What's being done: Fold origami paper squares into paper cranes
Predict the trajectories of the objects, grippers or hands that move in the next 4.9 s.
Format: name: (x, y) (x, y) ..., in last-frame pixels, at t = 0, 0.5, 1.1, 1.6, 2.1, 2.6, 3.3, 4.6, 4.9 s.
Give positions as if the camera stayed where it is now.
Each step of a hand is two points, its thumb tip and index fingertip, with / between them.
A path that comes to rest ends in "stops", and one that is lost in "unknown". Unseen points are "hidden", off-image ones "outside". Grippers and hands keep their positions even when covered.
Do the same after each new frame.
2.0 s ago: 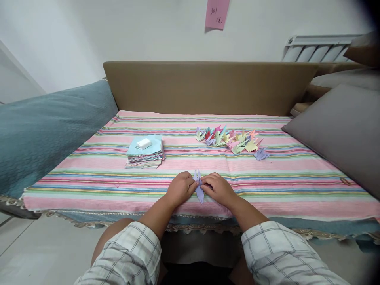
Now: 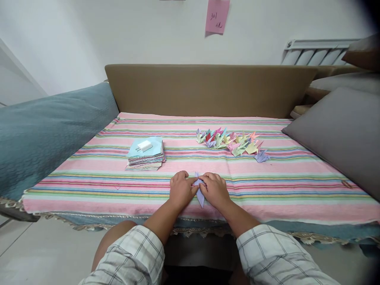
lavender origami paper crane: (200, 190) (200, 188) (199, 184) (201, 187) (201, 189) (200, 179) (194, 179) (196, 175) (198, 175)
left hand: (198, 186)/(198, 179) (198, 186)/(194, 174) (199, 184)/(195, 171) (203, 184)/(198, 189) (205, 187)/(199, 191) (197, 178)/(194, 176) (195, 176)/(193, 176) (197, 183)/(195, 183) (199, 183)/(195, 183)
right hand: (201, 184)/(198, 178) (202, 183)/(200, 173) (203, 178)/(204, 171) (201, 180)/(201, 180) (208, 171)/(202, 178) (202, 174)/(203, 173) (200, 181)/(195, 177) (200, 186)/(198, 182) (201, 181)/(201, 182)

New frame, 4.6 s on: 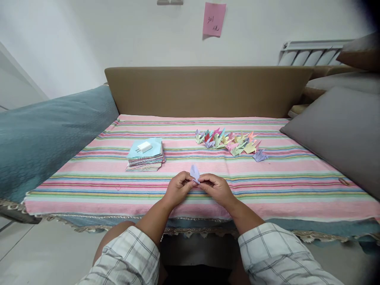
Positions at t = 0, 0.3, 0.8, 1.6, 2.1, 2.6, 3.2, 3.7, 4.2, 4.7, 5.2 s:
left hand: (196, 182)/(194, 183) (198, 182)/(194, 182) (198, 177)/(191, 177) (198, 178)/(193, 184) (201, 184)/(197, 189) (204, 188)/(198, 193) (199, 180)/(194, 185) (196, 177)/(193, 181) (198, 179)/(195, 182) (198, 181)/(195, 182) (201, 184)/(195, 186)
right hand: (199, 185)/(198, 182) (200, 180)/(200, 182) (199, 178)/(200, 181) (198, 179)/(196, 174) (200, 178)/(199, 183) (199, 178)/(198, 183) (202, 174)/(198, 177) (200, 177)/(200, 175) (199, 178)/(199, 180) (201, 178)/(200, 180) (199, 181)/(201, 182)

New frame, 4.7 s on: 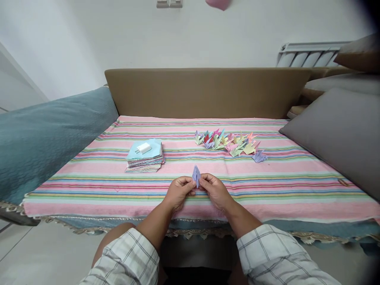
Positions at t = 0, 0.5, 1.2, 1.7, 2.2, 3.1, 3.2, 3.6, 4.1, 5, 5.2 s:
left hand: (198, 183)/(194, 184) (200, 185)/(194, 187) (199, 184)/(194, 187) (200, 186)/(195, 187) (199, 184)/(193, 186) (197, 184)/(195, 183) (197, 183)/(195, 184) (199, 185)/(194, 185) (198, 184)/(193, 182) (194, 184)/(196, 176) (195, 183)/(196, 175)

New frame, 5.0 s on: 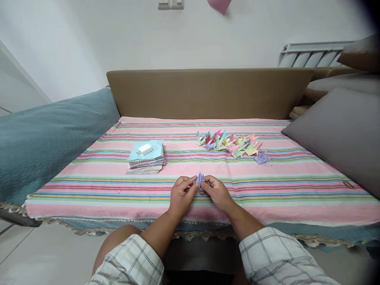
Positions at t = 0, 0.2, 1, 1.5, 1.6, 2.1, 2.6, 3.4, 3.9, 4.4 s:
lavender origami paper crane: (200, 182) (200, 181) (199, 182) (198, 183) (198, 183) (198, 184) (198, 184) (197, 188) (197, 187) (194, 189)
left hand: (196, 185)/(198, 177) (197, 185)/(198, 177) (198, 185)/(198, 178) (197, 182)/(196, 188) (197, 183)/(196, 189) (196, 181)/(193, 189) (196, 182)/(193, 191) (197, 183)/(192, 190) (197, 182)/(197, 184) (199, 185)/(194, 192)
right hand: (200, 183)/(200, 184) (201, 183)/(200, 183) (199, 185)/(199, 186) (199, 185)/(199, 185) (199, 185)/(199, 186) (198, 189)/(196, 185) (197, 190)/(198, 186) (195, 195)/(197, 191) (196, 192)/(198, 187) (192, 197)/(198, 187)

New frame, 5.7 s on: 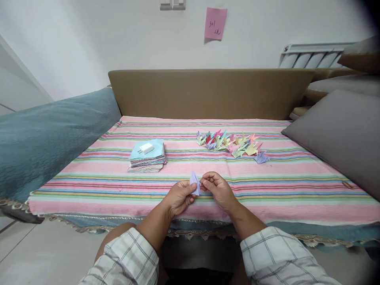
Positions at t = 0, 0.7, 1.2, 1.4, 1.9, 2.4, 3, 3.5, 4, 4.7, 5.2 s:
lavender origami paper crane: (195, 184) (199, 191) (201, 193) (201, 193) (200, 192) (202, 193) (201, 192) (198, 187) (195, 184) (194, 184) (192, 183)
left hand: (198, 184)/(198, 188) (202, 194)/(200, 197) (205, 197)/(200, 202) (203, 196)/(199, 200) (201, 194)/(201, 199) (203, 195)/(201, 201) (207, 195)/(200, 197) (205, 189)/(203, 190) (201, 185)/(197, 187) (200, 183)/(198, 185) (198, 182)/(196, 184)
right hand: (203, 182)/(204, 178) (202, 189)/(200, 179) (205, 193)/(204, 190) (205, 193)/(204, 189) (206, 197)/(204, 186) (205, 198)/(205, 188) (208, 192)/(206, 192) (205, 188)/(204, 190) (203, 186)/(201, 185) (201, 186)/(202, 186) (195, 190)/(197, 187)

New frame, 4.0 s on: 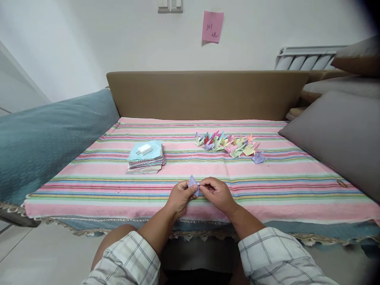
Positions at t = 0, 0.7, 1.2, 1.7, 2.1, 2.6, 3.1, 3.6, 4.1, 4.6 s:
lavender origami paper crane: (194, 185) (192, 185) (190, 183) (189, 187) (191, 188) (199, 179) (201, 184) stops
left hand: (199, 186)/(196, 188) (198, 184)/(196, 186) (196, 183)/(194, 185) (198, 184)/(195, 188) (190, 177)/(186, 185) (199, 187)/(195, 190) (201, 191)/(195, 193) (199, 189)/(199, 184) (198, 188)/(196, 191) (197, 186)/(195, 190)
right hand: (201, 187)/(199, 186) (199, 187)/(200, 187) (193, 191)/(195, 188) (193, 192)/(197, 197) (194, 189)/(194, 191) (198, 186)/(201, 192) (202, 185)/(202, 185) (200, 189)/(199, 187) (199, 190)/(201, 190) (199, 187)/(199, 186)

